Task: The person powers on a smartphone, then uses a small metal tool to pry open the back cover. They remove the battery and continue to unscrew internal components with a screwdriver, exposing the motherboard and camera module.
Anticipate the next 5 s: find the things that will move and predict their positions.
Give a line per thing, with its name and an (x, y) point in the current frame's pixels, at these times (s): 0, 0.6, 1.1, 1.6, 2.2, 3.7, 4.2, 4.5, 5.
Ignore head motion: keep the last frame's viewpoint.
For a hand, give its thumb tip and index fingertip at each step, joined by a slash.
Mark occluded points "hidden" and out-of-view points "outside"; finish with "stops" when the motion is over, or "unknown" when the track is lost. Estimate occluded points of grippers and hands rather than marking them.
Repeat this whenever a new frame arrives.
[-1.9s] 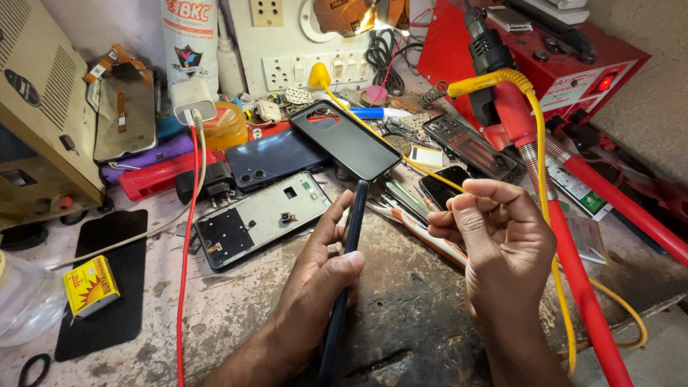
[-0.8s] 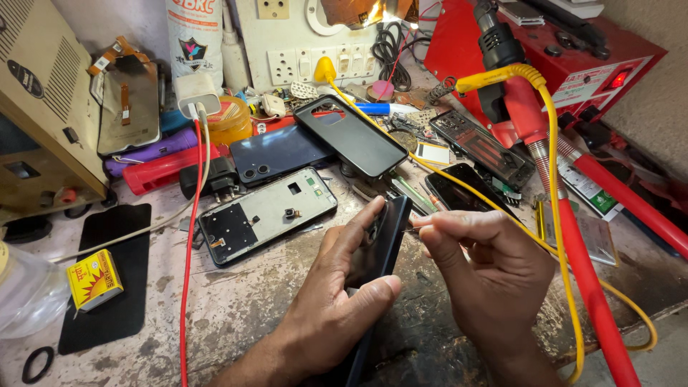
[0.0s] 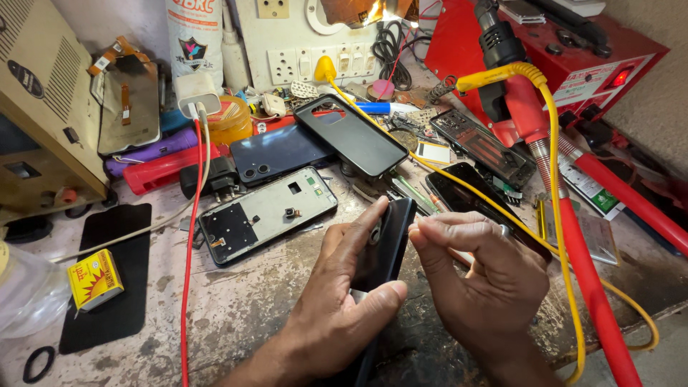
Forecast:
dark itel smartphone: (382, 269) (373, 267) (356, 274) (415, 261) (421, 265) (416, 266) (419, 268) stops
SIM tray with red card: hidden hidden hidden hidden hidden hidden hidden (361, 233) (335, 246)
left hand: (399, 295)/(378, 204) (387, 278)/(369, 199) (362, 259)/(348, 190) (363, 216)/(381, 184) (366, 223)/(380, 228) (355, 222)/(358, 231) (360, 220)/(362, 233) (355, 229)/(359, 235) (335, 236)/(336, 243)
right hand: (420, 238)/(430, 232) (426, 210)/(428, 198) (424, 252)/(417, 238) (408, 337)/(429, 232) (404, 332)/(442, 237) (404, 326)/(441, 244) (406, 327)/(444, 244) (408, 326)/(447, 243) (404, 324)/(446, 239)

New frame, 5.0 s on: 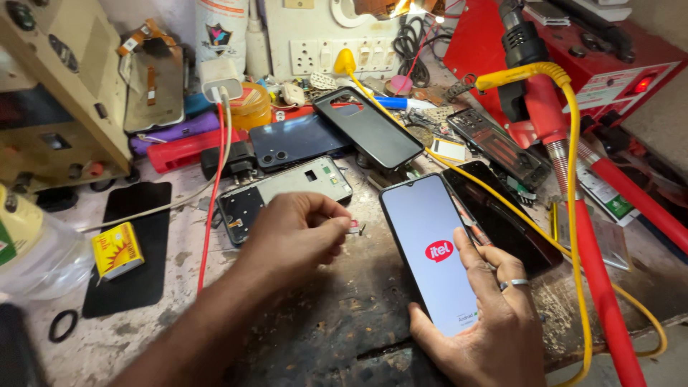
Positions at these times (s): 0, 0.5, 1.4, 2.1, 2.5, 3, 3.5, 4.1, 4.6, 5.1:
dark itel smartphone: (436, 256) (430, 261) (429, 238) (401, 244) (410, 218) (427, 225) (428, 223) (434, 222) (430, 226) (436, 224)
SIM tray with red card: (354, 226) (246, 272) (212, 262) stops
left hand: (352, 219)/(352, 226) (251, 269)/(245, 268) (352, 231)/(352, 234) (370, 251)/(350, 217) (433, 193)/(403, 161) (425, 179)/(432, 179) (413, 172)/(426, 174) (420, 168)/(426, 176) (417, 172)/(429, 179) (425, 171)/(421, 170)
right hand: (416, 309)/(463, 227) (412, 316)/(455, 232) (437, 311)/(451, 221) (432, 259)/(437, 233) (440, 307)/(435, 262) (449, 299)/(446, 265) (452, 301)/(446, 263) (454, 279)/(454, 243) (443, 296)/(450, 249) (452, 301)/(463, 244)

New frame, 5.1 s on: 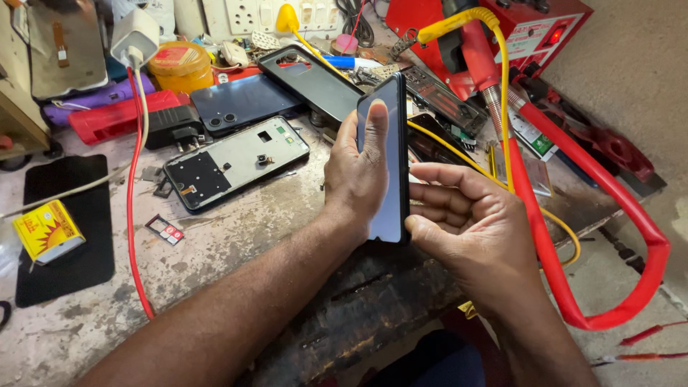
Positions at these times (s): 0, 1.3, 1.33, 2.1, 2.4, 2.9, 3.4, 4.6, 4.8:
dark itel smartphone: (391, 159) (387, 160) (387, 161) (396, 162) (393, 162) (398, 162) (410, 151) (429, 161) (439, 156)
left hand: (378, 104)/(373, 114) (374, 103)/(379, 127) (374, 103)/(379, 126) (377, 106)/(376, 119) (377, 103)/(381, 118) (382, 101)/(386, 111) (448, 153)/(406, 91) (460, 206)/(425, 91) (472, 208)/(444, 92)
right hand: (411, 225)/(416, 175) (407, 210)/(425, 149) (407, 210)/(425, 149) (406, 118)/(430, 61) (406, 105)/(401, 68) (420, 78)/(404, 68) (465, 80)/(456, 79) (480, 133)/(449, 95) (491, 122)/(471, 82)

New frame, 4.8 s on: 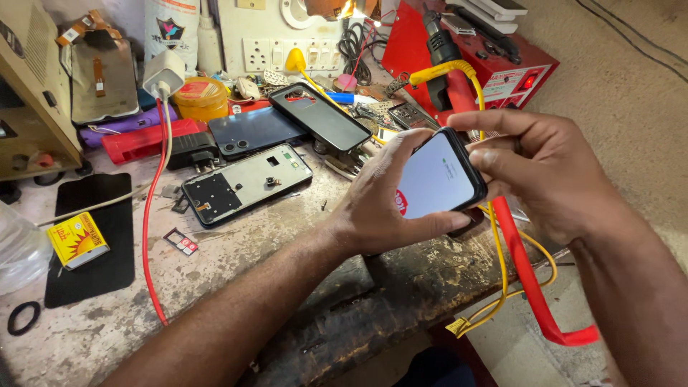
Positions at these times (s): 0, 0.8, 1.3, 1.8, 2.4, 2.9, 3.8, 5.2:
dark itel smartphone: (428, 183) (432, 175) (439, 171) (440, 176) (451, 172) (454, 171) (450, 171) (453, 194)
left hand: (456, 227)/(431, 130) (459, 203)/(437, 103) (454, 203)/(439, 100) (456, 215)/(457, 105) (468, 197)/(455, 119) (467, 197)/(466, 115) (467, 189)/(469, 118) (469, 145)/(474, 132)
right hand: (471, 155)/(453, 122) (475, 184)/(508, 125) (484, 177)/(539, 138) (489, 199)/(514, 148) (479, 207)/(541, 165) (476, 205)/(543, 160) (485, 203)/(524, 148) (478, 162)/(465, 124)

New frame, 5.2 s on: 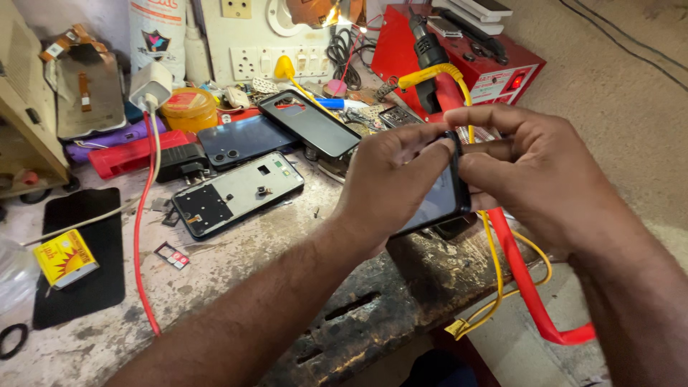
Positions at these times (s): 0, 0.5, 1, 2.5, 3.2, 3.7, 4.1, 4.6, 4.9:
dark itel smartphone: (439, 196) (434, 202) (419, 218) (388, 220) (390, 219) (386, 221) (387, 218) (383, 216) (387, 219)
left hand: (450, 146)/(456, 133) (459, 222)/(459, 166) (425, 175)/(397, 160) (400, 279)/(408, 200) (404, 277)/(410, 200) (405, 272)/(410, 204) (409, 275)/(407, 201) (409, 267)/(400, 192) (384, 204)/(328, 152)
right hand: (461, 163)/(448, 125) (475, 198)/(463, 160) (470, 222)/(464, 195) (422, 270)/(427, 247) (425, 273)/(429, 246) (423, 258)/(421, 252) (422, 260)/(420, 216) (418, 242)/(416, 202) (432, 237)/(440, 198)

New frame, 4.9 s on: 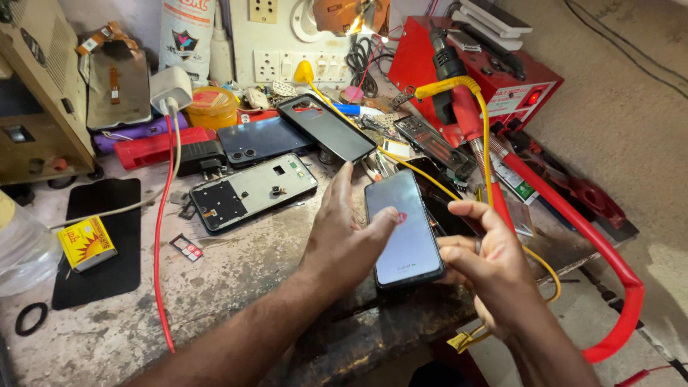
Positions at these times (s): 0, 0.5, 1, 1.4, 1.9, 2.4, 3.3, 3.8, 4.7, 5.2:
dark itel smartphone: (402, 228) (408, 204) (404, 196) (404, 197) (404, 198) (408, 198) (420, 200) (430, 198) (411, 182) (395, 178)
left hand: (400, 212)/(347, 159) (423, 265)/(386, 176) (412, 253)/(381, 173) (418, 258)/(377, 158) (412, 259)/(362, 160) (416, 260)/(360, 162) (419, 270)/(386, 144) (418, 263)/(399, 151) (408, 247)/(387, 133) (408, 203)/(375, 151)
right hand: (445, 248)/(455, 210) (434, 257)/(444, 204) (422, 243)/(423, 200) (420, 237)/(440, 165) (419, 232)/(445, 123) (431, 166)/(456, 100) (461, 155)/(449, 132) (483, 155)/(473, 145) (467, 136)/(454, 120) (420, 250)/(437, 190)

